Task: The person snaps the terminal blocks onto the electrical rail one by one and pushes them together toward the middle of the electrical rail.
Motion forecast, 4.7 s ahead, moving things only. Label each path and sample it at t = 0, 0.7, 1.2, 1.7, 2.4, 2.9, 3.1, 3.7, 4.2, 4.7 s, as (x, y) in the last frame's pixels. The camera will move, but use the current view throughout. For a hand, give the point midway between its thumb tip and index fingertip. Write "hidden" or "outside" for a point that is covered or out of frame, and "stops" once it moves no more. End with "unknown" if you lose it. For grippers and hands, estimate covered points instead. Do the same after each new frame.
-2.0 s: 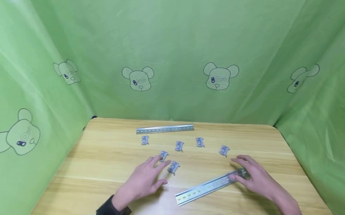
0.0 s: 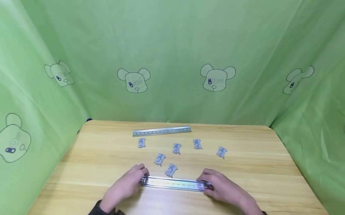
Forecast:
slotted metal rail: (175, 184) (170, 176) (172, 173) stops
gray terminal block: (171, 171) (171, 165) (170, 162) (170, 162) (170, 162) (169, 161) (169, 161) (169, 161) (170, 158) (193, 156)
left hand: (151, 179) (150, 172) (151, 170) stops
right hand: (207, 185) (202, 177) (203, 173) (203, 173) (182, 158) (174, 160) (174, 159) (176, 161) (178, 159) (199, 156)

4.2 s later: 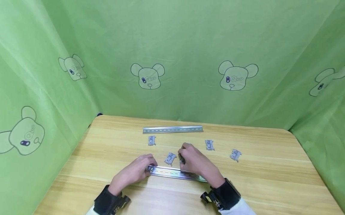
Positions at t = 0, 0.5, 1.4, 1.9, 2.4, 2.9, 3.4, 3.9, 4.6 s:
gray terminal block: (182, 158) (207, 158) (223, 176) (223, 178) (219, 177) (213, 176) (200, 175) (191, 174) (180, 172)
right hand: (190, 160) (213, 159) (231, 175) (232, 178) (229, 178) (222, 176) (209, 175) (200, 173) (188, 172)

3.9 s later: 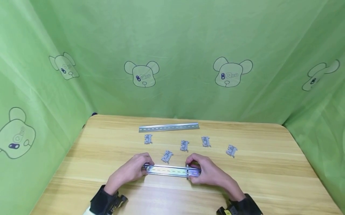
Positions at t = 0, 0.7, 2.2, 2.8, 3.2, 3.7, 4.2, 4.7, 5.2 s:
gray terminal block: (188, 171) (177, 170) stops
gray terminal block: (231, 151) (231, 151) (231, 151) (231, 152) (231, 153) (232, 154) (228, 157) (223, 169) (221, 174)
right hand: (196, 170) (185, 169) (196, 156) (232, 148) (234, 150) (236, 152) (232, 156) (230, 169) (230, 175)

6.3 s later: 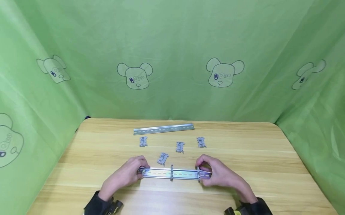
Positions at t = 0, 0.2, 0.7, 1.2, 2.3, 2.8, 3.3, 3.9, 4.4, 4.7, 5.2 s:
gray terminal block: (198, 174) (194, 173) (185, 173) (179, 172) (176, 173) stops
gray terminal block: (201, 142) (201, 142) (201, 142) (201, 142) (201, 142) (201, 142) (201, 142) (201, 145) (206, 152) (213, 164) (217, 172)
right hand: (207, 173) (203, 173) (193, 172) (187, 172) (184, 171) (200, 149) (208, 143) (208, 145) (213, 152) (221, 163) (226, 172)

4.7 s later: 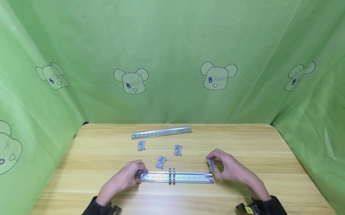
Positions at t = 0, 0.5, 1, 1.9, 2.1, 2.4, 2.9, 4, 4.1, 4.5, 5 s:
gray terminal block: (211, 166) (215, 174) (214, 176) (213, 176) (209, 176) (204, 176) (193, 176) (177, 175) (176, 175) (174, 175) (172, 174)
right hand: (218, 165) (223, 174) (222, 176) (220, 176) (217, 177) (212, 176) (201, 176) (185, 175) (184, 174) (181, 174) (178, 173)

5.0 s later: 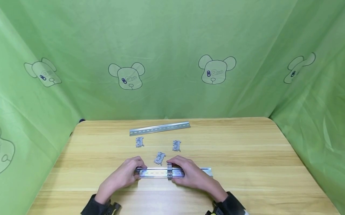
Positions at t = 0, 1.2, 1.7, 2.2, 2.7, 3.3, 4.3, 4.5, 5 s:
slotted metal rail: (174, 173) (174, 172) (174, 172) (174, 173) (174, 173) (174, 168) (174, 159) stops
gray terminal block: (168, 171) (172, 171) (172, 170) (172, 171) (172, 171) (171, 166) (172, 158) stops
gray terminal block: (170, 171) (174, 170) (173, 170) (174, 171) (173, 171) (173, 166) (173, 158) stops
gray terminal block: (171, 171) (175, 170) (175, 170) (175, 171) (175, 171) (174, 166) (175, 158) stops
gray terminal block: (160, 158) (160, 158) (160, 158) (160, 158) (160, 158) (160, 157) (159, 150) stops
left hand: (153, 172) (152, 172) (153, 172) (153, 173) (152, 172) (153, 167) (155, 159) stops
right hand: (178, 169) (178, 170) (178, 170) (178, 170) (193, 170) (200, 168) (200, 159) (200, 158) (198, 152)

